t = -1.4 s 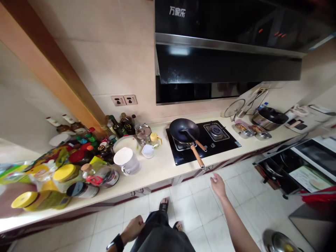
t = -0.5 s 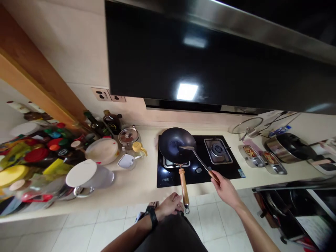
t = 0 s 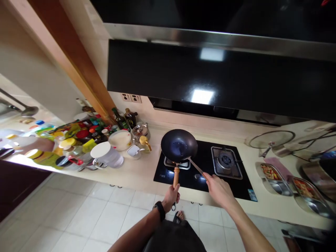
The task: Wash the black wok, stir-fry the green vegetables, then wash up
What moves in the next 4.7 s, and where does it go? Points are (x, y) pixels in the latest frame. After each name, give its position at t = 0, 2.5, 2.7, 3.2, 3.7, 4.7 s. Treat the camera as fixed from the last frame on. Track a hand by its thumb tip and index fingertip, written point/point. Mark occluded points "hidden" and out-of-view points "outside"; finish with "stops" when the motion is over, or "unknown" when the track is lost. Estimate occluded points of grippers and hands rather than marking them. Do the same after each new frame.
right hand: (207, 180)/(202, 173) (195, 184)/(197, 180) (195, 183)/(197, 180) (194, 184)/(197, 180) (194, 185)/(198, 181) (191, 185)/(194, 182)

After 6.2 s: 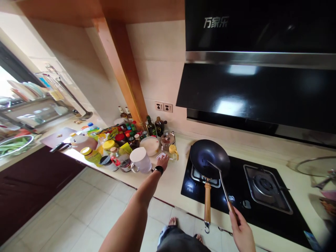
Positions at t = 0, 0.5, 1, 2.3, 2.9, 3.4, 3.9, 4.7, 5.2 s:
metal spatula with wooden handle: (224, 185) (222, 185) (222, 182) (221, 180) (228, 180) (223, 175) (224, 177) (218, 175) (219, 176)
small square white seasoning container: (161, 157) (156, 160) stops
left hand: (166, 161)/(170, 158) (160, 165)/(165, 164) (176, 154)/(178, 154) (214, 202)/(208, 206) (212, 202)/(207, 205) (214, 203)/(208, 203) (212, 202)/(207, 203) (206, 202)/(204, 201) (206, 201)/(202, 199)
right hand: (230, 212)/(230, 208) (227, 209)/(227, 206) (228, 206)/(228, 203) (229, 202)/(223, 199) (233, 200)/(228, 199) (230, 197)/(229, 192) (231, 196)/(222, 194) (224, 192)/(219, 194) (224, 192)/(219, 195)

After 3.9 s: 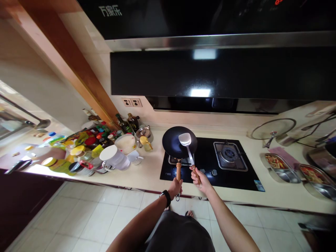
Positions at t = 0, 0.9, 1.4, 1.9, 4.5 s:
black wok with wooden handle: (179, 142) (179, 143) (180, 143) hidden (186, 143)
metal spatula with wooden handle: (190, 155) (187, 155) (188, 155) (188, 154) (201, 156)
right hand: (194, 168)/(190, 169) (191, 167)/(190, 170) (191, 167)/(189, 171) (194, 168)/(193, 162) (208, 175)/(205, 173)

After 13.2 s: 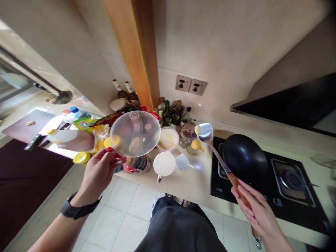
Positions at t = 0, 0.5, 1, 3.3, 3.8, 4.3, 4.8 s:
metal spatula with wooden handle: (222, 162) (264, 190) (264, 191) hidden hidden (271, 196) (275, 186)
round clear plastic lid: hidden hidden (163, 122) hidden hidden (166, 139) (166, 139)
right hand: (237, 186)/(231, 177) (271, 219)/(266, 206) (270, 220)/(263, 208) unknown

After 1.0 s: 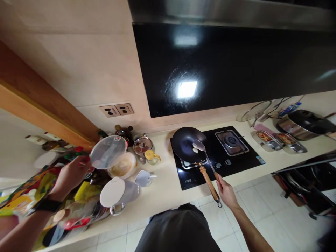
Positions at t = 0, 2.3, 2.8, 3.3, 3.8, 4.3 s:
metal spatula with wooden handle: (209, 161) hidden hidden (213, 162) (214, 153) (217, 148)
round clear plastic lid: (108, 152) hidden hidden (123, 165) stops

